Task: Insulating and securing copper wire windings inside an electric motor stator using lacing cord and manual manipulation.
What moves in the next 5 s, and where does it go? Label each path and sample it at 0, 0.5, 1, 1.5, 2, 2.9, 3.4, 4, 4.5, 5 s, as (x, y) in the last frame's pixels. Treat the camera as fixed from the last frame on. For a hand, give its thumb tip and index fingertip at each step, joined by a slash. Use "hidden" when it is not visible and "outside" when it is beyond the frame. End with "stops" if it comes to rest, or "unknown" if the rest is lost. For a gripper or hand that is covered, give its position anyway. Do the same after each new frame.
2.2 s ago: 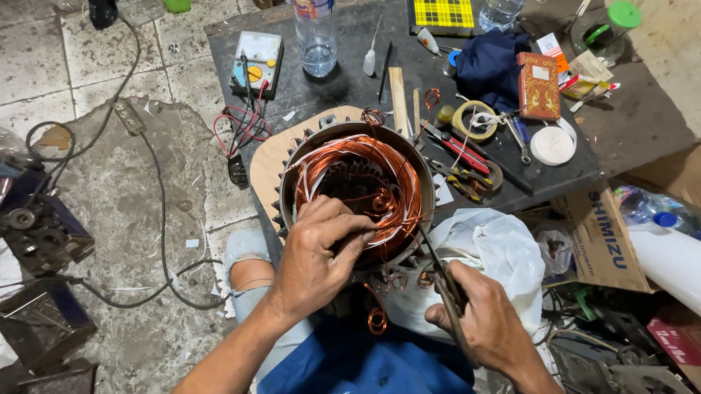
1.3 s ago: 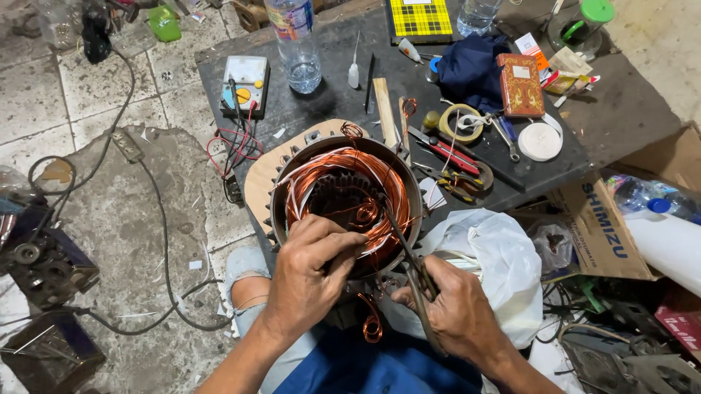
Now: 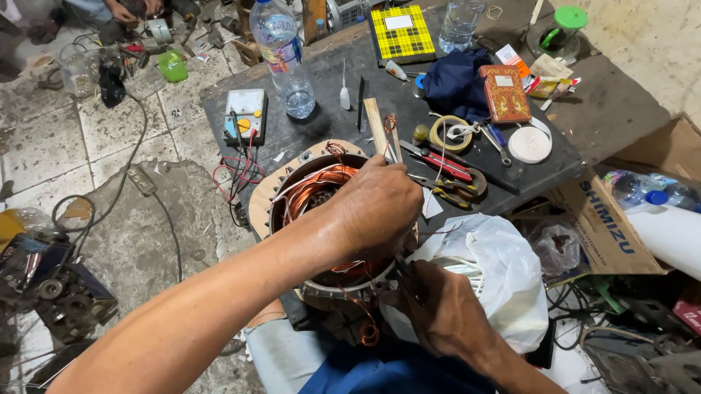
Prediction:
large metal scissors: (410, 282) (421, 286) (422, 288) (429, 289) (459, 239) (427, 211) (412, 198) stops
short copper wire piece: hidden hidden hidden (447, 230) (443, 211) (433, 172) (581, 132) (565, 132) (546, 133) (546, 133)
left hand: (402, 227)/(397, 214) (414, 236)/(402, 225) (420, 251)/(405, 240) (429, 255)/(414, 243) (447, 212)/(419, 220) (443, 185)/(440, 183) (218, 301)/(209, 305) (244, 283)/(241, 273) (267, 255)/(257, 242) (302, 273)/(302, 245)
right hand: (388, 295)/(412, 300) (398, 300)/(414, 304) (402, 305)/(415, 297) (416, 301)/(426, 299) (434, 244)/(466, 261) (443, 197)/(447, 186) (586, 146)/(584, 147) (593, 175)/(595, 164) (537, 194)/(537, 183) (390, 258)/(374, 226)

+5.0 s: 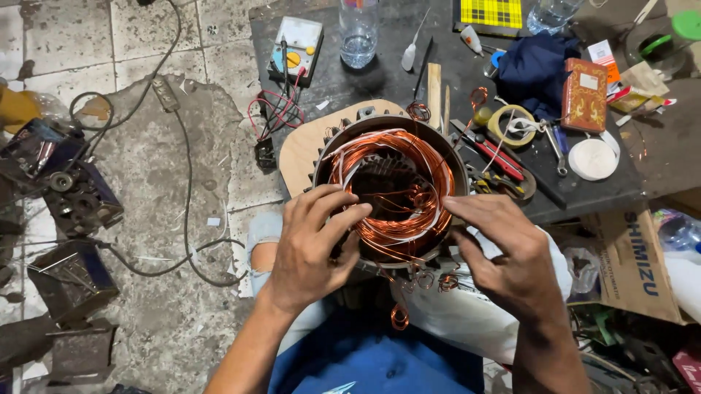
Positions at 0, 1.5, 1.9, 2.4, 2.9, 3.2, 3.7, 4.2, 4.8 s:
white plastic bag of insulation sleeves: (476, 295) (476, 295) (476, 295) (476, 295) (476, 295) (476, 295) (476, 295) (472, 282) (471, 286)
left hand: (354, 234)/(365, 206) (461, 218)/(459, 211) (454, 217)/(456, 179) (446, 241)/(455, 221) (450, 199)/(456, 195) (444, 184)/(453, 175) (451, 175)/(467, 153) (429, 172)/(451, 153) (434, 169)/(446, 152)
right hand: (453, 241)/(447, 204) (511, 222)/(509, 196) (442, 213)/(448, 210) (511, 177)/(512, 177) (538, 173)/(541, 178) outside (542, 222)/(546, 216) (452, 319)/(469, 246) (480, 305)/(483, 250)

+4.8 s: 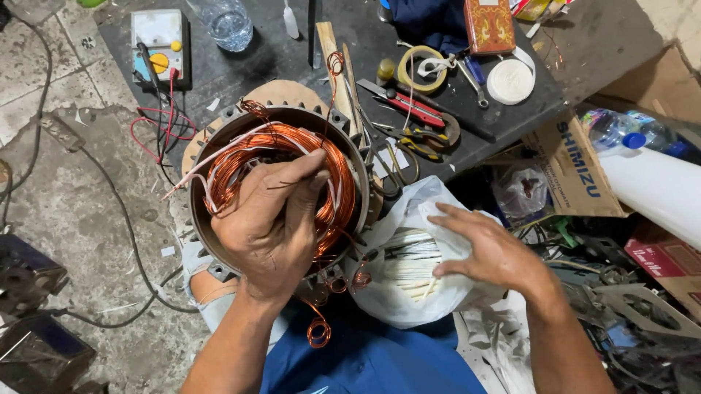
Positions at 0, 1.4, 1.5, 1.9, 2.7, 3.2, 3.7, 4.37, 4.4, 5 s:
red utility knife: (410, 107) (410, 107) (382, 96) (378, 67) hidden hidden (382, 147) (373, 186) stops
white plastic bag of insulation sleeves: (427, 256) (421, 269) stops
left hand: (313, 173)/(312, 153) (314, 167)/(325, 157) (315, 168)/(325, 158) (314, 174)/(323, 160) (335, 179)/(342, 163) (348, 193)/(356, 181) (245, 257)/(249, 214) (229, 271)/(219, 252) (231, 269)/(222, 253) (255, 272)/(243, 259)
right hand: (437, 275)/(431, 216) (405, 96)/(407, 95) (407, 97)/(406, 92) (427, 76)/(424, 54) (344, 188)/(352, 155) (376, 165)/(379, 164) (407, 146)/(422, 123) (404, 141)/(407, 117) (398, 141)/(396, 117) (337, 207)/(321, 194)

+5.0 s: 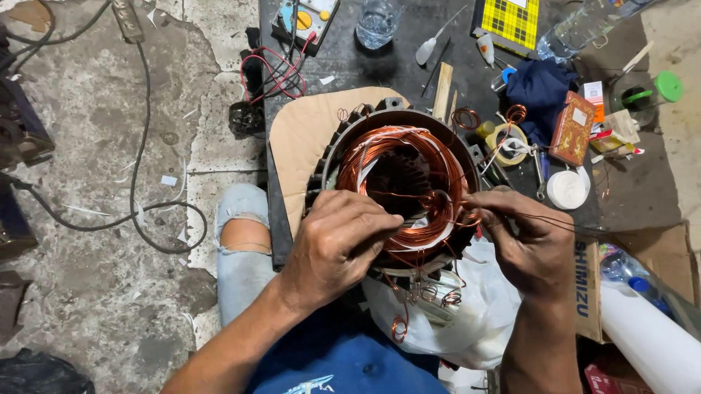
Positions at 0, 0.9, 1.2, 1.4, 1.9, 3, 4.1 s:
left hand: (386, 239)/(398, 223) (548, 225)/(561, 220) (524, 232)/(560, 220) (513, 245)/(539, 230) (486, 223)/(497, 219) (439, 261)/(461, 246) (437, 250)/(454, 234)
right hand: (474, 216)/(470, 199) (564, 220)/(555, 220) (580, 237)/(576, 231) (542, 268)/(549, 261) (476, 213)/(462, 203) (481, 260)/(471, 231) (475, 234)/(480, 234)

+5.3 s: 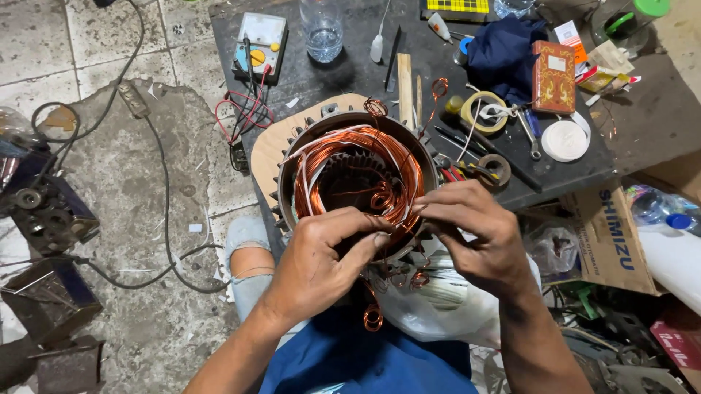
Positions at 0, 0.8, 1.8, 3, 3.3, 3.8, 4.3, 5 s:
motor stator with copper windings: (358, 187) (351, 192) (347, 197) (333, 204) (324, 199) (320, 192) stops
left hand: (381, 240)/(389, 231) (312, 272)/(337, 243) (351, 247)/(353, 236) (289, 231)/(286, 215) (277, 209)/(272, 184) (283, 218)/(271, 181) (291, 216)/(274, 177) (299, 220)/(278, 192)
right hand: (426, 231)/(418, 211) (383, 258)/(365, 241) (380, 258)/(361, 243) (382, 248)/(367, 235) (382, 243)/(369, 236) (397, 261)/(366, 238) (391, 254)/(353, 238) (381, 247)/(349, 241)

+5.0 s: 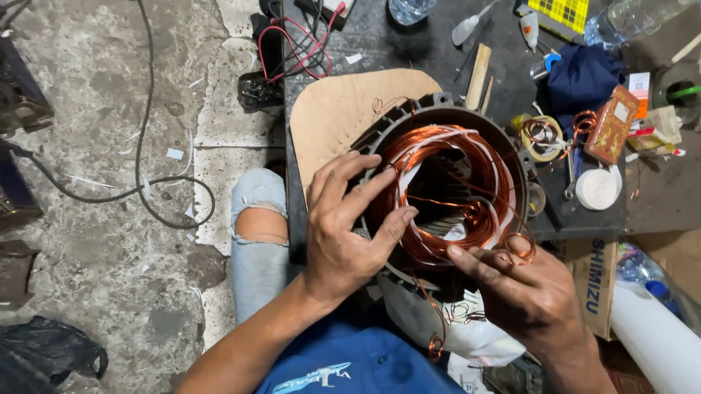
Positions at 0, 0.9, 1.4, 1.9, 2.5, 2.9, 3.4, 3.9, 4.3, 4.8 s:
motor stator with copper windings: (444, 192) (456, 203) (455, 200) (447, 201) (453, 201) (447, 203) (455, 203) (448, 199) (451, 197) (453, 195)
left hand: (410, 214)/(394, 174) (411, 216)/(400, 171) (424, 251)/(431, 227) (433, 262)/(440, 256) (433, 263)/(440, 257) (428, 264)/(441, 257) (404, 227)/(387, 181) (418, 225)/(403, 170) (443, 258)/(449, 248) (444, 251)/(449, 248)
right hand: (477, 263)/(452, 250) (458, 270)/(453, 255) (455, 262)/(454, 251) (493, 276)/(485, 261) (464, 279)/(451, 259) (484, 285)/(449, 261) (468, 283)/(448, 258) (466, 284)/(445, 255) (482, 282)/(459, 252) (480, 278)/(491, 249)

